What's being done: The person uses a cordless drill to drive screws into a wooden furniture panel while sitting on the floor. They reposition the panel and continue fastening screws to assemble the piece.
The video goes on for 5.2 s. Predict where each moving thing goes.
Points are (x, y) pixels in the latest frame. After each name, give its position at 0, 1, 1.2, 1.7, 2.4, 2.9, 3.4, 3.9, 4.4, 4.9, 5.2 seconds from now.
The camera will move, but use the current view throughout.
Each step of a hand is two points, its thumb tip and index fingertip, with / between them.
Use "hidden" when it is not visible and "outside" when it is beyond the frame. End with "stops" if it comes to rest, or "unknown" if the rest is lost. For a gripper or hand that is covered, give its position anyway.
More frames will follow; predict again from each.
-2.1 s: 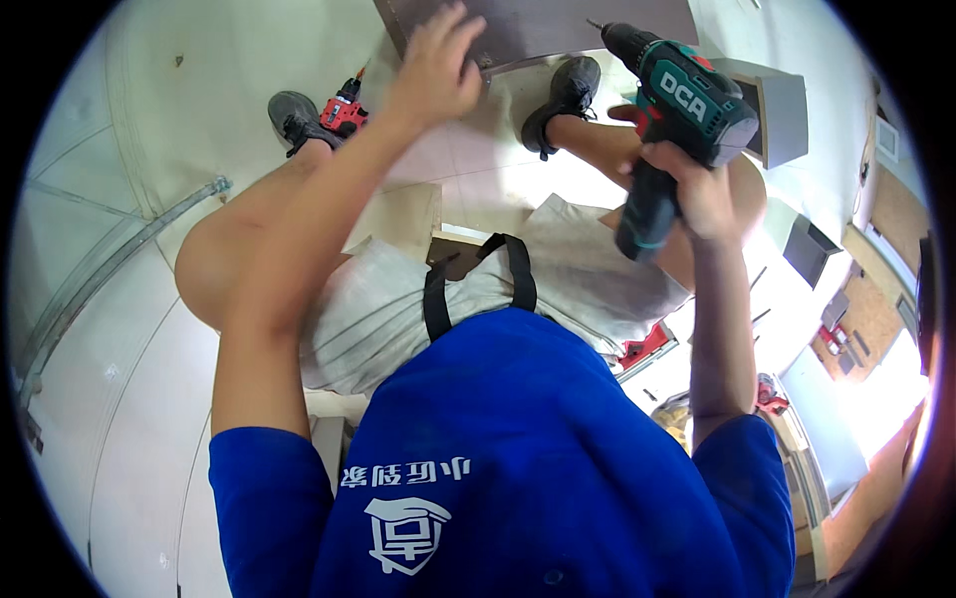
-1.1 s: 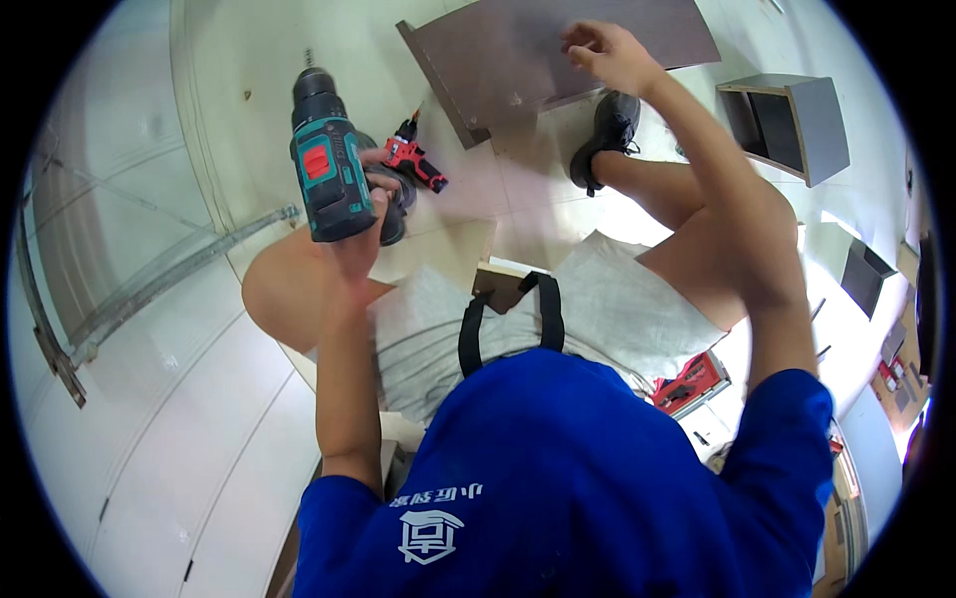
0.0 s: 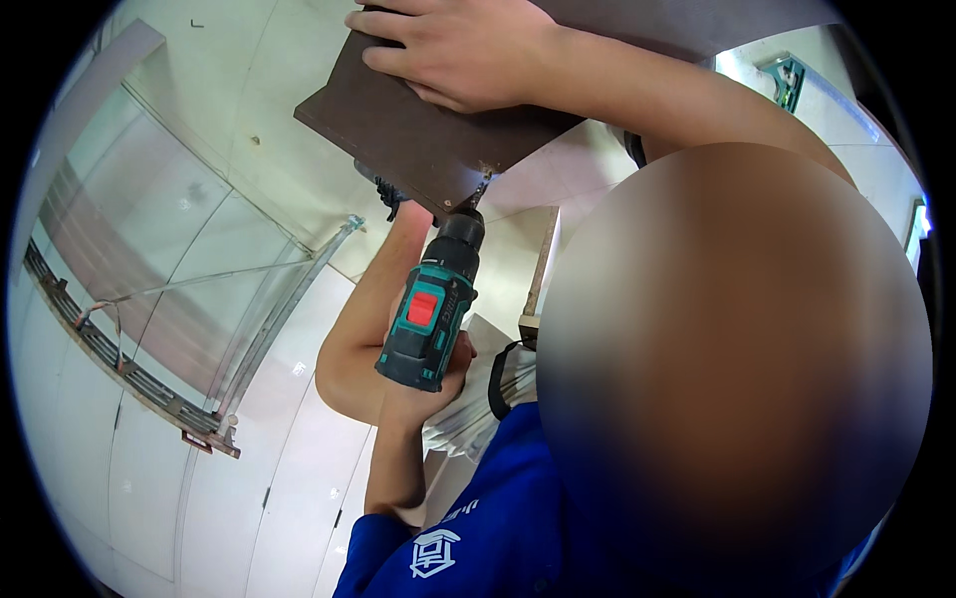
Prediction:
teal and black cordless drill: (430, 311) (400, 291) (401, 294) (403, 289) (413, 282) (402, 283) (397, 285) (389, 284) stops
left hand: (466, 336)/(450, 300) (450, 324)/(451, 305) (453, 323)/(451, 299) (454, 323)/(450, 295) (444, 316)/(446, 293) (422, 315)/(428, 297) (418, 317)/(423, 298) (409, 317)/(414, 299) (405, 317)/(414, 303) (411, 317)/(417, 300) (413, 317)/(423, 297)
right hand: (415, 78)/(388, 42) (408, 89)/(366, 49) (408, 90)/(366, 49) (411, 90)/(372, 49) (407, 90)/(365, 52) (465, 163)/(450, 134) (549, 154)/(525, 111) (524, 150)/(501, 128) (526, 152)/(505, 127) (527, 152)/(505, 135) (525, 153)/(501, 137)

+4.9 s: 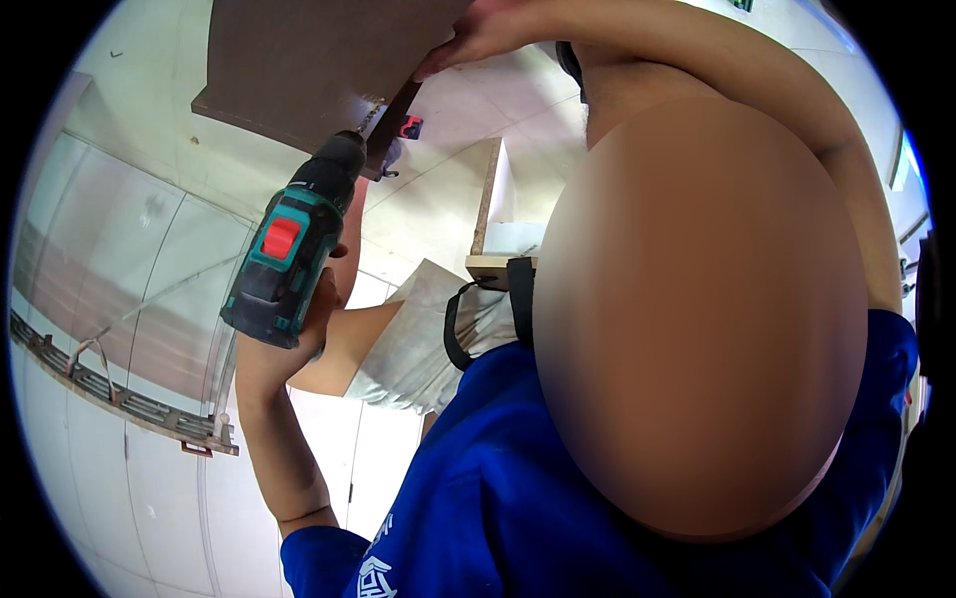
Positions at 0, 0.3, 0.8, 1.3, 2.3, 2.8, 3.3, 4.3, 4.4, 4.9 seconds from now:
teal and black cordless drill: (293, 251) (293, 249) (306, 236) (334, 253) (321, 237) (304, 230) (318, 232) (310, 234) (300, 242) (266, 430)
left hand: (324, 279)/(326, 260) (326, 278)/(331, 255) (329, 273)/(333, 251) (353, 284)/(344, 242) (357, 276)/(359, 251) (356, 269)/(360, 251) (365, 255)/(370, 241) (366, 262)/(362, 240) (358, 267)/(352, 246) (285, 421)/(253, 381)
right hand: (431, 78)/(405, 67) (426, 80)/(400, 69) (429, 69)/(410, 55) (431, 70)/(409, 57) (436, 66)/(411, 51) (436, 67)/(408, 49) (432, 61)/(404, 41) (436, 66)/(408, 43) (443, 65)/(409, 36) (599, 62)/(556, 19)

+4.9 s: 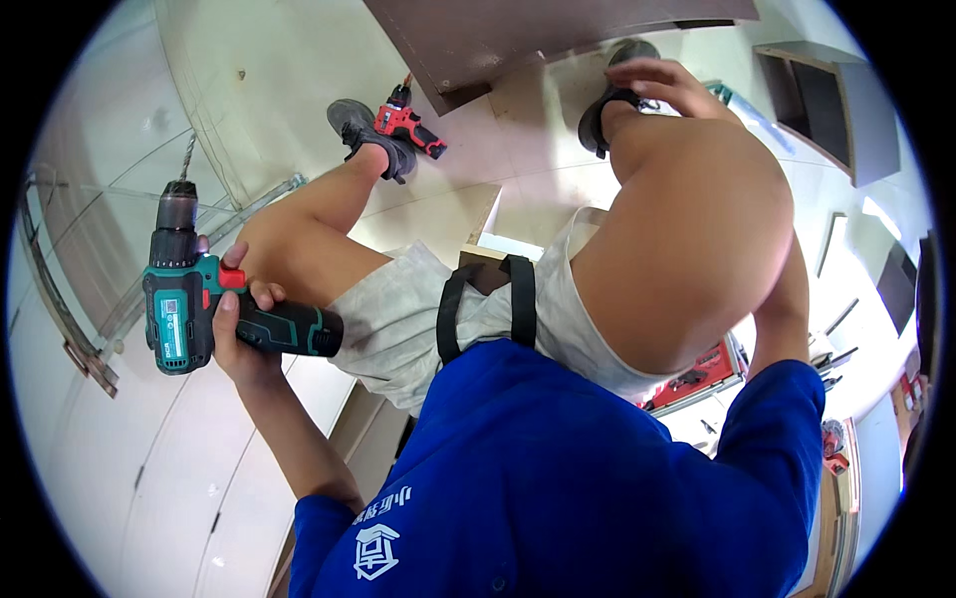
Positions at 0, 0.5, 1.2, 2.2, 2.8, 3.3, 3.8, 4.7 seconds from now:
teal and black cordless drill: (194, 299) (226, 294) (230, 298) (436, 96) (428, 105) (439, 100) (447, 71) (437, 67)
left hand: (231, 290)/(214, 240) (240, 294)/(237, 253) (252, 301)/(237, 257) (455, 127)/(460, 107) (456, 135)/(461, 116) (457, 126)/(460, 117) (463, 111)/(462, 99) (466, 108)/(465, 105)
right hand: (644, 90)/(623, 68) (607, 187)/(597, 141) (540, 48)/(571, 42) (603, 15)/(585, 14) (598, 14)/(583, 20) (598, 13)/(582, 19) (584, 11)/(567, 17) (580, 6)/(565, 12)

